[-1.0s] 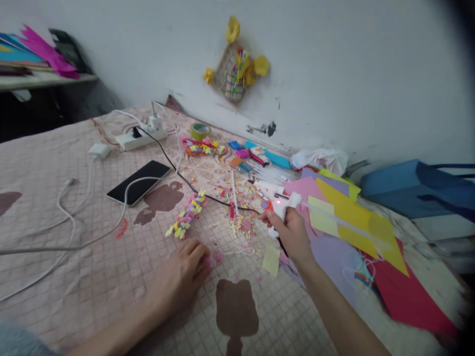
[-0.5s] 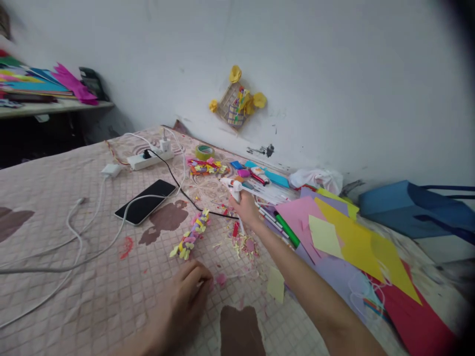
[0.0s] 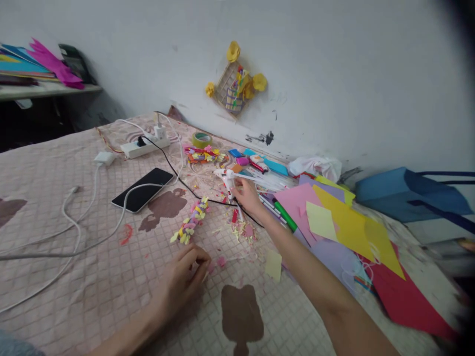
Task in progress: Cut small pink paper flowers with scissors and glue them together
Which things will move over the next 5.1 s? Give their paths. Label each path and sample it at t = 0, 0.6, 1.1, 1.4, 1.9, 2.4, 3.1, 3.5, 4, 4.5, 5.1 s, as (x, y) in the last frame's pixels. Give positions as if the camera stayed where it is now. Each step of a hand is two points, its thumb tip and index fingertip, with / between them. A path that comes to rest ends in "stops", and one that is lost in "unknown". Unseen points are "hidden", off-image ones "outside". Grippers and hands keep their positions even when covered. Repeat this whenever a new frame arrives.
left hand: (207, 261)/(208, 268) (212, 268)/(216, 261) (207, 265)/(212, 254) (207, 265)/(213, 256) (212, 267)/(210, 272) (209, 271)/(205, 276) (210, 272)/(208, 270) (213, 269)/(212, 271) (218, 260)/(217, 262) stops
right hand: (233, 188)/(235, 181) (290, 244)/(285, 236) (300, 253)/(295, 245) (266, 261)/(262, 256) (234, 261)/(234, 264) (238, 266)/(234, 270) (235, 269)/(234, 269) (231, 265)/(226, 265) (236, 269)/(232, 269) stops

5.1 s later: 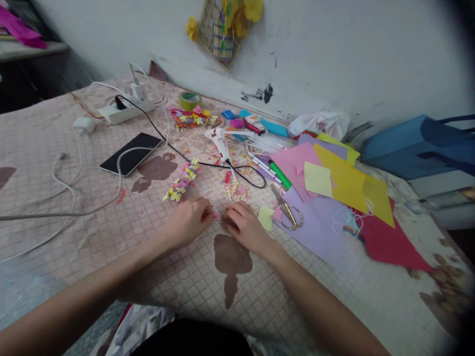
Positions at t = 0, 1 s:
right hand: (225, 224)/(224, 223) (223, 218)/(219, 215)

